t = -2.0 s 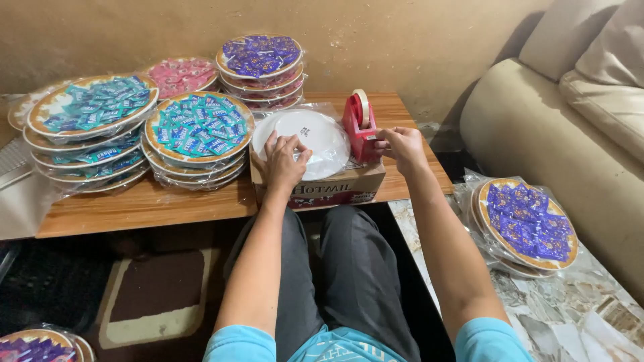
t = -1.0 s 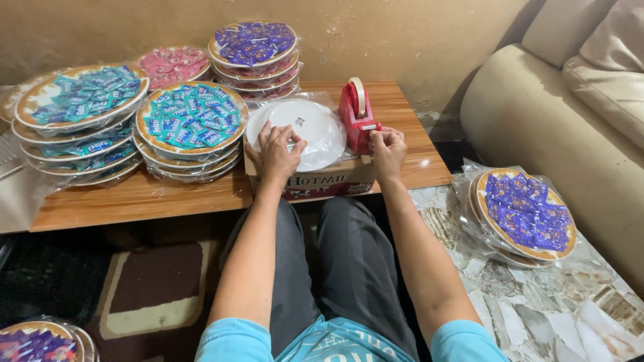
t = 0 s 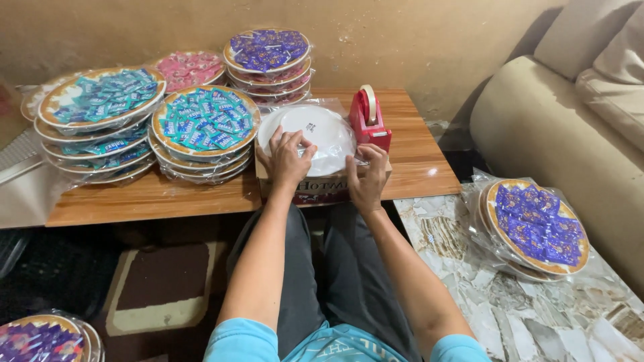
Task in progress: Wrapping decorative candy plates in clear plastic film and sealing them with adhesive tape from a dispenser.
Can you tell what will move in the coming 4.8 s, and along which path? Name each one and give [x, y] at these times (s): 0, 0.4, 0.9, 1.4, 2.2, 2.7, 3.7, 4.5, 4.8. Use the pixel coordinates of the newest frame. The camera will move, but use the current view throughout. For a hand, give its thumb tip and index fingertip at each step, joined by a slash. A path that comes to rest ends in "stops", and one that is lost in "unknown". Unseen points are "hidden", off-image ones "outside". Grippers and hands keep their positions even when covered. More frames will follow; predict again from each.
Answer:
strip of clear tape: [357, 158] [330, 144] [320, 149] [318, 150] hidden hidden hidden hidden hidden
left hand: [313, 147]/[310, 148] [312, 148]/[311, 147] [312, 147]/[310, 145] [311, 148]/[311, 146] [311, 148]/[310, 146] [310, 140]/[304, 138] [288, 148]/[275, 137] [289, 152]/[273, 132] [279, 152]/[253, 133]
right hand: [348, 154]/[359, 146] [325, 148]/[335, 128] [325, 149]/[322, 146] [322, 152]/[321, 147] [324, 152]/[317, 141] [335, 147]/[328, 129] [332, 150]/[333, 145] [340, 141]/[335, 137] [356, 137]/[343, 132]

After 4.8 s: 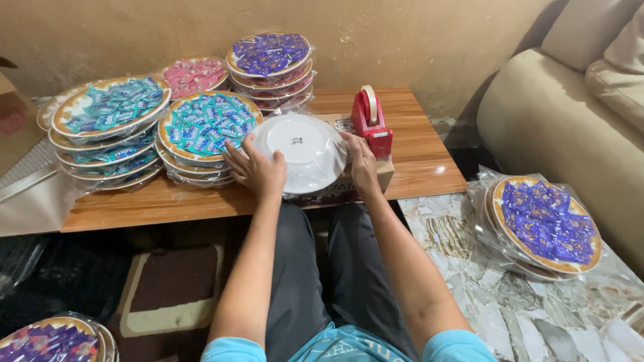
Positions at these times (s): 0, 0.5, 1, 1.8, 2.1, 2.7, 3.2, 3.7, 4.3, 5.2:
white plate wrapped in clear plastic: [298, 153] [302, 159] [304, 150] [307, 146] [305, 140] stops
left hand: [279, 154]/[253, 137] [282, 160]/[263, 137] [286, 139]/[275, 115] [300, 153]/[294, 147] [282, 141]/[282, 138] [292, 140]/[284, 129] [314, 190]/[315, 180] [315, 175]/[312, 175] [311, 163]/[312, 161] [313, 167]/[305, 171]
right hand: [353, 138]/[341, 134] [357, 139]/[341, 136] [332, 160]/[327, 148] [318, 166]/[318, 154] [300, 169]/[304, 147] [344, 187]/[332, 167] [335, 183]/[339, 181] [325, 175]/[327, 173] [328, 167]/[323, 162] [325, 171]/[329, 169]

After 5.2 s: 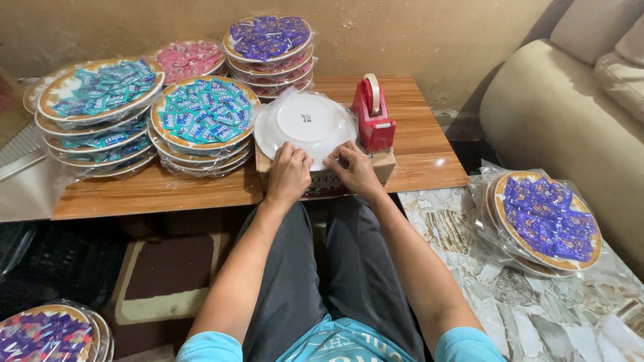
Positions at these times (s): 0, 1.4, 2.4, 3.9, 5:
strip of clear tape: hidden hidden hidden [385, 129] [383, 142]
left hand: [313, 159]/[305, 162] [313, 156]/[309, 139] stops
right hand: [325, 163]/[330, 161] [320, 158]/[331, 158] [386, 114]/[387, 122] [387, 134]/[388, 133] [389, 140]/[388, 142]

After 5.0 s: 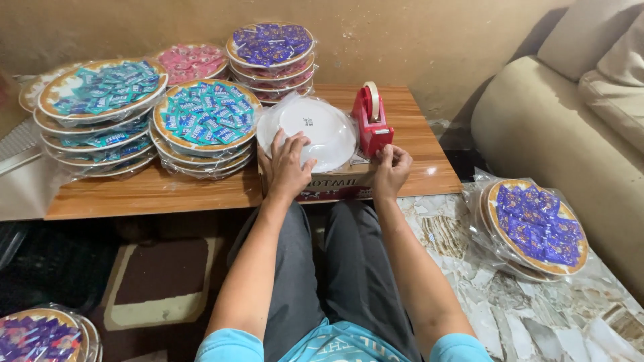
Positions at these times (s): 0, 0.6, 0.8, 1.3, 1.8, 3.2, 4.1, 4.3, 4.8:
white plate wrapped in clear plastic: [306, 135] [306, 135] [306, 136] [307, 135] [307, 135] [310, 141] [309, 151] [312, 149] [309, 142]
strip of clear tape: [383, 148] [334, 157] [322, 162] [320, 162] [318, 161] hidden hidden hidden hidden
left hand: [314, 160]/[310, 143] [314, 160]/[310, 144] [314, 161]/[310, 144] [314, 161]/[310, 144] [314, 162]/[310, 144] [291, 142]/[284, 137] [287, 149]/[277, 133] [287, 144]/[277, 126] [306, 150]/[298, 140]
right hand: [389, 145]/[388, 148] [333, 162]/[331, 160] [326, 164]/[322, 161] [321, 163]/[322, 159] [319, 162]/[329, 147] [344, 158]/[347, 152] [364, 169]/[359, 152] [367, 171]/[360, 150] [354, 176]/[353, 158]

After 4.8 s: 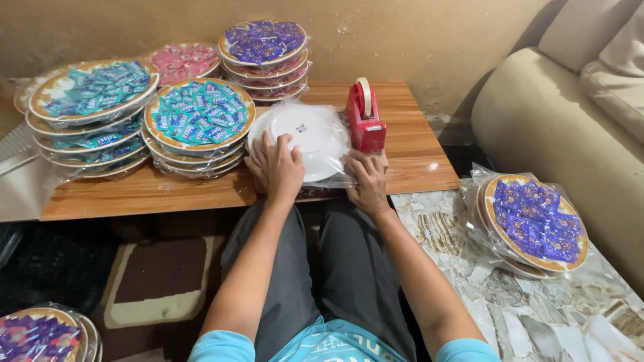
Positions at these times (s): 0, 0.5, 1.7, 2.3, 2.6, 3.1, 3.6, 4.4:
left hand: [297, 150]/[289, 139] [290, 142]/[295, 131] [317, 164]/[311, 168] [316, 159]/[312, 161] [311, 161]/[309, 156] [311, 173]/[314, 161] [313, 167]/[307, 167] [314, 166]/[309, 169]
right hand: [345, 176]/[344, 157] [339, 179]/[335, 164] [321, 166]/[325, 169] [318, 163]/[321, 164] [319, 160]/[325, 152] [330, 174]/[322, 161] [323, 172]/[324, 168] [321, 170]/[324, 167]

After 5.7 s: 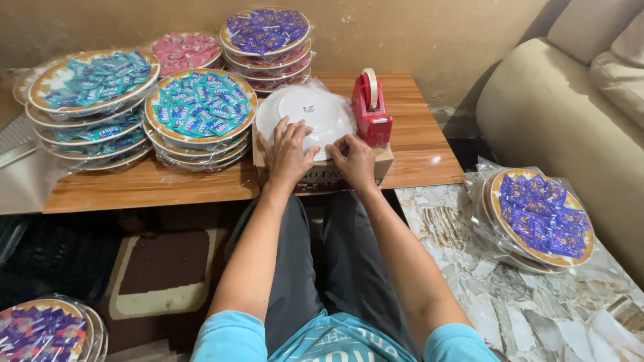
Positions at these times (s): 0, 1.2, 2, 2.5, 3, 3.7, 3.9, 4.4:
strip of clear tape: hidden hidden [380, 121] [381, 123] [383, 124] [348, 150] [329, 149] [323, 148]
right hand: [328, 148]/[336, 149] [382, 113]/[387, 115] [385, 126]/[386, 127] [382, 126]/[384, 129] [383, 125]/[384, 129] [346, 152]/[346, 146] [331, 150]/[327, 151] [327, 151]/[327, 145]

